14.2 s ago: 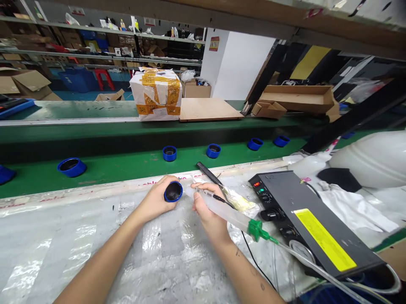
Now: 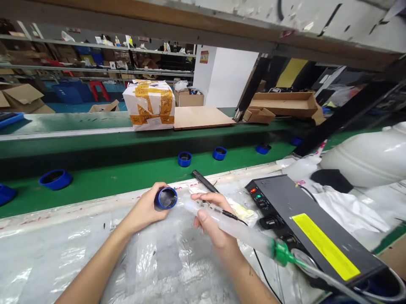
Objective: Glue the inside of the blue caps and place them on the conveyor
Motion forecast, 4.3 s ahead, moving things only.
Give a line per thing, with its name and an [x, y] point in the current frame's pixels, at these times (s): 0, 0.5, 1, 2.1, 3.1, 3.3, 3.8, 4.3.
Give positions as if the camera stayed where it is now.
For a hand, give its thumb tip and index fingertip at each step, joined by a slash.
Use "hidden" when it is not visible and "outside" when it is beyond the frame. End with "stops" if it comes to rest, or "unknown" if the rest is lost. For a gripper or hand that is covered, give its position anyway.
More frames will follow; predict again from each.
glue syringe with green adapter: [238, 230] [219, 235] [216, 243] [217, 245] [209, 239] stops
left hand: [169, 209]/[170, 188] [164, 214]/[174, 197] [163, 215]/[175, 196] [165, 214]/[175, 197] [163, 216]/[176, 200] [166, 215]/[176, 199] [168, 214]/[176, 199] [171, 213]/[177, 200]
right hand: [199, 210]/[199, 199] [187, 214]/[185, 207] [185, 219]/[183, 212] [181, 226]/[179, 218] [174, 227]/[174, 219] [173, 227]/[175, 217] [172, 225]/[175, 215] [171, 222]/[175, 212]

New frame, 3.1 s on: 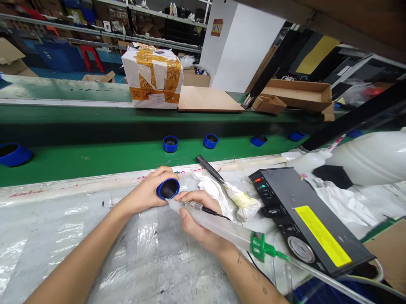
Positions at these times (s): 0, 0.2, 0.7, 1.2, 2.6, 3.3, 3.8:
glue syringe with green adapter: [219, 225] [219, 225] [217, 224] [216, 224] [229, 226] [228, 229] [236, 228]
left hand: [165, 198]/[179, 183] [168, 197]/[179, 183] [170, 196]/[179, 182] [173, 195]/[180, 183] [169, 195]/[179, 180] [168, 196]/[179, 181] [171, 194]/[176, 174]
right hand: [180, 211]/[181, 203] [179, 210]/[181, 201] [177, 208]/[182, 199] [177, 206]/[182, 196] [190, 197]/[194, 191] [190, 199]/[193, 195] [196, 197]/[196, 188]

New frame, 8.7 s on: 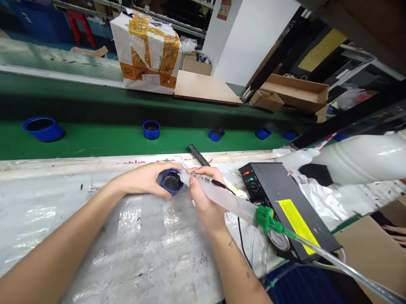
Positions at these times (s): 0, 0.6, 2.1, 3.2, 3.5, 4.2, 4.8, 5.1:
glue syringe with green adapter: [226, 199] [225, 206] [228, 205] [225, 211] [225, 212] [222, 216] [216, 222] [212, 226]
left hand: [171, 198]/[184, 172] [169, 194]/[180, 176] [163, 191]/[179, 176] [161, 189]/[179, 174] [161, 189]/[178, 175] [160, 190]/[178, 176] [156, 190]/[178, 176] [159, 191]/[179, 176]
right hand: [192, 178]/[194, 174] [189, 179]/[191, 174] [190, 179]/[192, 175] [187, 187]/[187, 183] [186, 189]/[186, 185] [181, 197]/[180, 192] [175, 202]/[173, 196] [173, 203]/[172, 196]

